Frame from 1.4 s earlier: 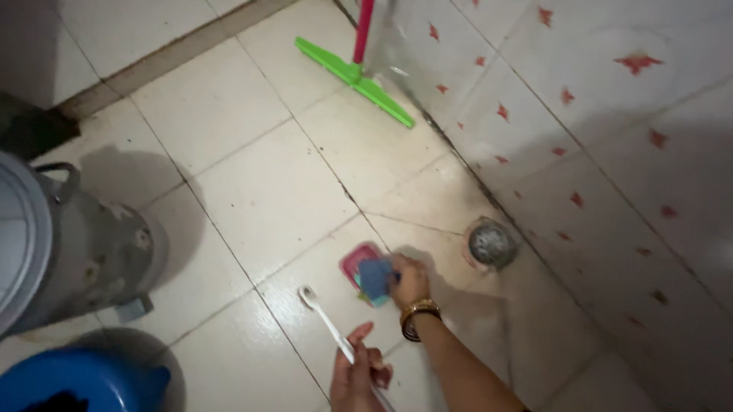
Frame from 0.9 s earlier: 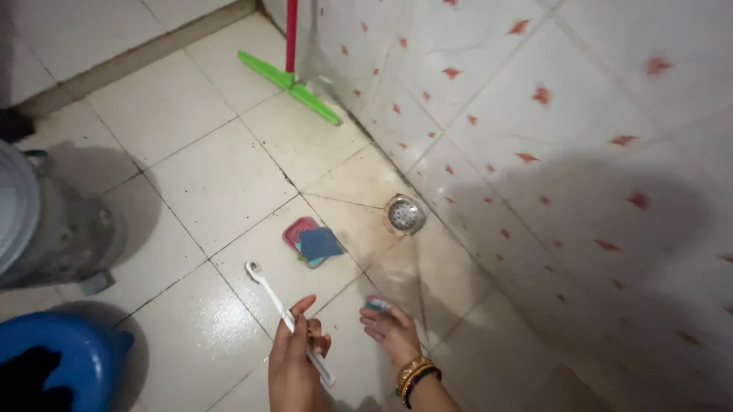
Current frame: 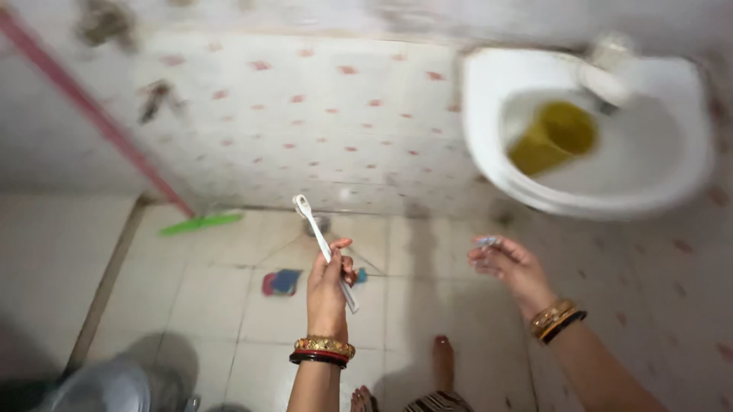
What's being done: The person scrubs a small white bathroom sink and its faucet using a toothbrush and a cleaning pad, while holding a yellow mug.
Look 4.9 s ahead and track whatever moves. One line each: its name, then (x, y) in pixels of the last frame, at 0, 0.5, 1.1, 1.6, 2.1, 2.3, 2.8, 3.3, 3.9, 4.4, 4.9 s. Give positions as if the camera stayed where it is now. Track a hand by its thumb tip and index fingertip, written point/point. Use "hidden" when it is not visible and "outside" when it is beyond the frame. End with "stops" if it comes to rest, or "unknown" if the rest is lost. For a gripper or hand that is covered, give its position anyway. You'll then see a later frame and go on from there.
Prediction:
white toothbrush: (325, 251) (404, 259) (428, 296) (491, 325) (600, 306) (613, 304) (624, 300) outside hidden hidden hidden
dark green scouring pad: hidden (475, 338) (475, 338) (475, 338) (475, 338) (668, 348) (655, 359) outside hidden hidden hidden
small blue soap piece: (488, 243) (552, 321) (511, 407) hidden hidden hidden hidden outside hidden hidden hidden
left hand: (337, 251)/(352, 243) (410, 267)/(422, 274) (432, 302)/(440, 311) (488, 335)/(485, 346) (607, 317)/(597, 323) (618, 313)/(611, 317) (626, 308)/(619, 314) outside unknown
right hand: (487, 249)/(478, 241) (552, 324)/(539, 317) (518, 410)/(505, 406) (483, 406)/(482, 395) (590, 352)/(601, 343) (618, 357)/(638, 329) (626, 361)/(624, 352) outside unknown

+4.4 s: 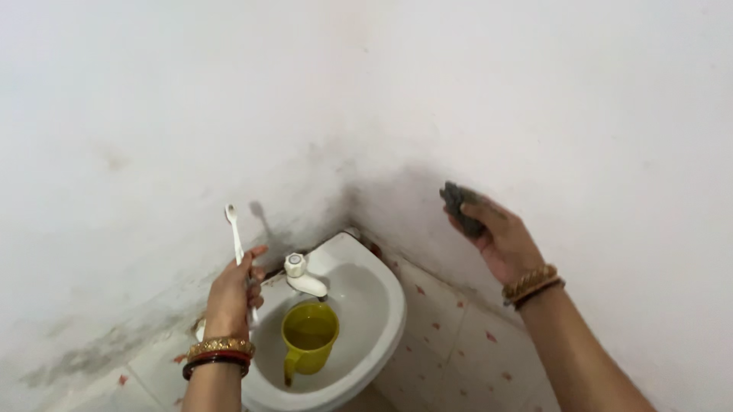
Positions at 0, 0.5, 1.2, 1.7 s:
white toothbrush: (242, 263) (222, 258) (255, 235) (262, 227)
dark green scouring pad: (462, 208) (412, 183) (367, 159) (349, 172)
left hand: (247, 256)/(266, 251) (226, 257)/(247, 255) (255, 240)/(269, 242) (264, 230)/(276, 232)
right hand: (466, 205)/(457, 195) (415, 179)/(407, 175) (359, 155)/(356, 145) (354, 170)/(346, 168)

